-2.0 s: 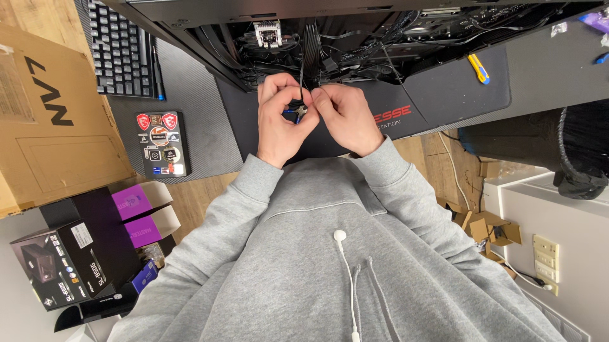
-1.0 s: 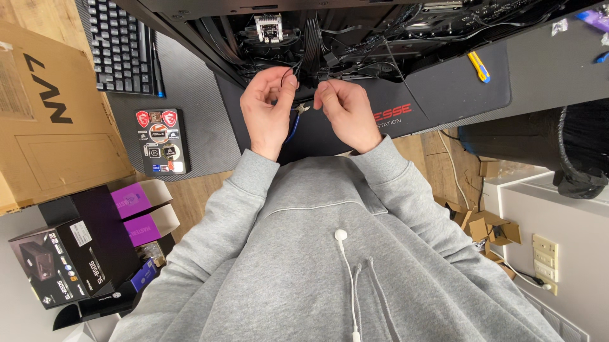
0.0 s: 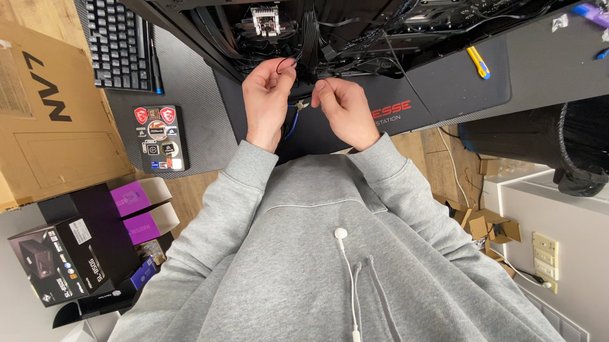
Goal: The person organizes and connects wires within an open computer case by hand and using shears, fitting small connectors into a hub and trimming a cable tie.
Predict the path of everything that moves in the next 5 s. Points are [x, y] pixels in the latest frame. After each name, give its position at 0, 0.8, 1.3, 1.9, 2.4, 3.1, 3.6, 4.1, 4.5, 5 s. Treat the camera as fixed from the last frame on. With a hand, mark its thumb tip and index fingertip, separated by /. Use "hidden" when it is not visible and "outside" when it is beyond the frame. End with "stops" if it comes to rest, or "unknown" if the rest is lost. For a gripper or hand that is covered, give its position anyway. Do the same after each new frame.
black cable tie: [289, 60] [285, 59] [291, 63] [299, 73] [306, 70] [309, 86] [309, 78] [309, 77] stops
left hand: [290, 68]/[293, 60] [291, 73]/[287, 61] [300, 74]/[297, 69] [315, 90]/[312, 90] [278, 89]/[271, 82] [300, 69]/[305, 74] [300, 60]/[304, 62] [300, 61]/[305, 65] [308, 65]/[310, 65] [306, 73]/[307, 72]
right hand: [319, 84]/[315, 107] [319, 84]/[315, 107] [315, 79]/[302, 93] [311, 75]/[299, 81] [314, 75]/[307, 95] [319, 72]/[309, 98] [317, 78]/[305, 101] [318, 78]/[298, 102] [317, 74]/[306, 95] [307, 80]/[308, 103]

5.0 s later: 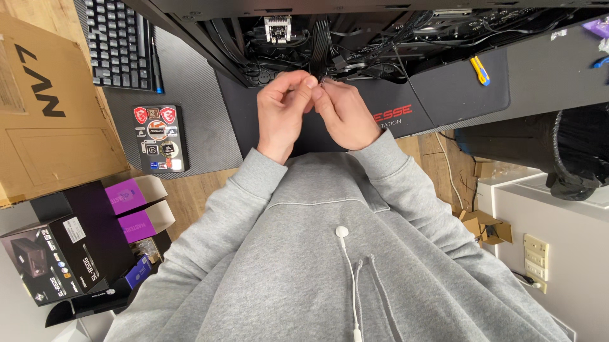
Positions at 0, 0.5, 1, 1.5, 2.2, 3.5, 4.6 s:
black cable tie: [319, 80] [313, 91] [310, 85] [302, 82] [304, 74] [307, 73] [309, 74]
left hand: [314, 80]/[315, 79] [297, 88]/[305, 93] [304, 87]/[291, 67] [300, 76]/[292, 73] [298, 79]/[294, 86] [306, 77]/[308, 65] [302, 74]/[309, 64]
right hand: [315, 87]/[315, 110] [309, 112]/[317, 127] [340, 98]/[330, 116] [319, 85]/[329, 59] [323, 72]/[326, 60] [309, 79]/[313, 95] [319, 73]/[319, 69]

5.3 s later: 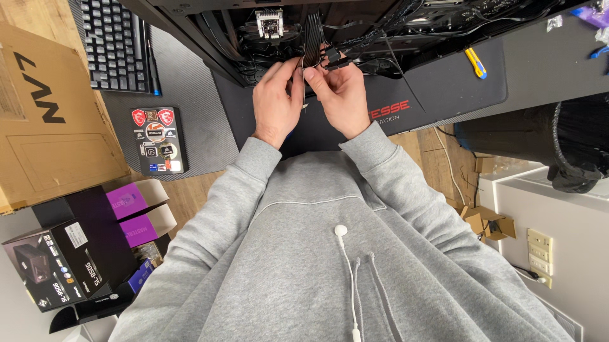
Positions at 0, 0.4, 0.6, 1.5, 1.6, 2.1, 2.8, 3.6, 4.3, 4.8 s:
black cable tie: [304, 76] [303, 84] [302, 80] [303, 75] [306, 74] [306, 74] [312, 69] [318, 64] [317, 66] [335, 86]
left hand: [298, 70]/[303, 61] [291, 80]/[290, 68] [307, 85]/[302, 106] [300, 92]/[302, 92] [309, 85]/[302, 101] [306, 86]/[290, 106] [278, 88]/[279, 90] [314, 66]/[311, 58] [314, 67]/[307, 60] [297, 141]/[294, 119]
right hand: [307, 71]/[311, 76] [306, 70]/[306, 66] [305, 69]/[319, 88] [307, 59]/[326, 87] [307, 60]/[327, 88] [309, 60]/[322, 81] [304, 66]/[298, 94] [319, 69]/[332, 89] [309, 75]/[323, 104] [350, 102]/[357, 133]

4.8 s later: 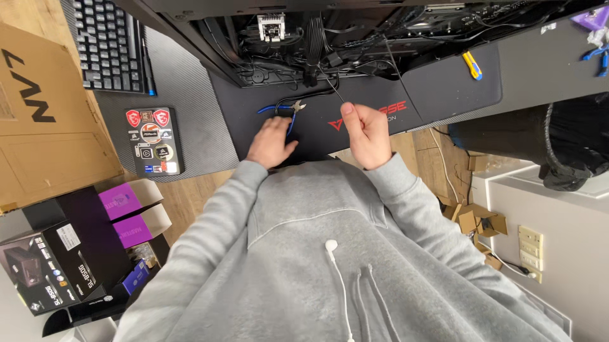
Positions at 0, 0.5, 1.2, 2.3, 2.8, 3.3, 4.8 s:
blue-handled cutters: [287, 110] [291, 87] [333, 123] [264, 24] [247, 32] [228, 23] outside
left hand: [294, 141]/[290, 119] [281, 115]/[280, 98] [298, 145]/[301, 126] [312, 104]/[304, 120] [312, 98]/[300, 113] [314, 100]/[302, 118] [370, 203]/[363, 216]
right hand: [348, 103]/[355, 135] [359, 142]/[365, 169] [386, 125]/[376, 148] [342, 100]/[336, 115] stops

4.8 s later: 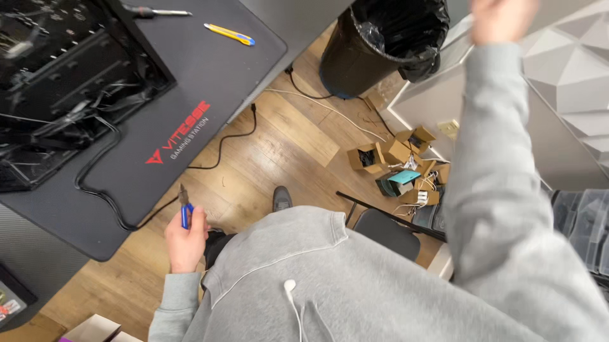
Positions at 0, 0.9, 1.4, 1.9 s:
blue-handled cutters: [186, 209] [200, 255] [66, 223] outside
left hand: [198, 212]/[202, 228] [204, 262]/[207, 256] [61, 226]/[93, 218] outside

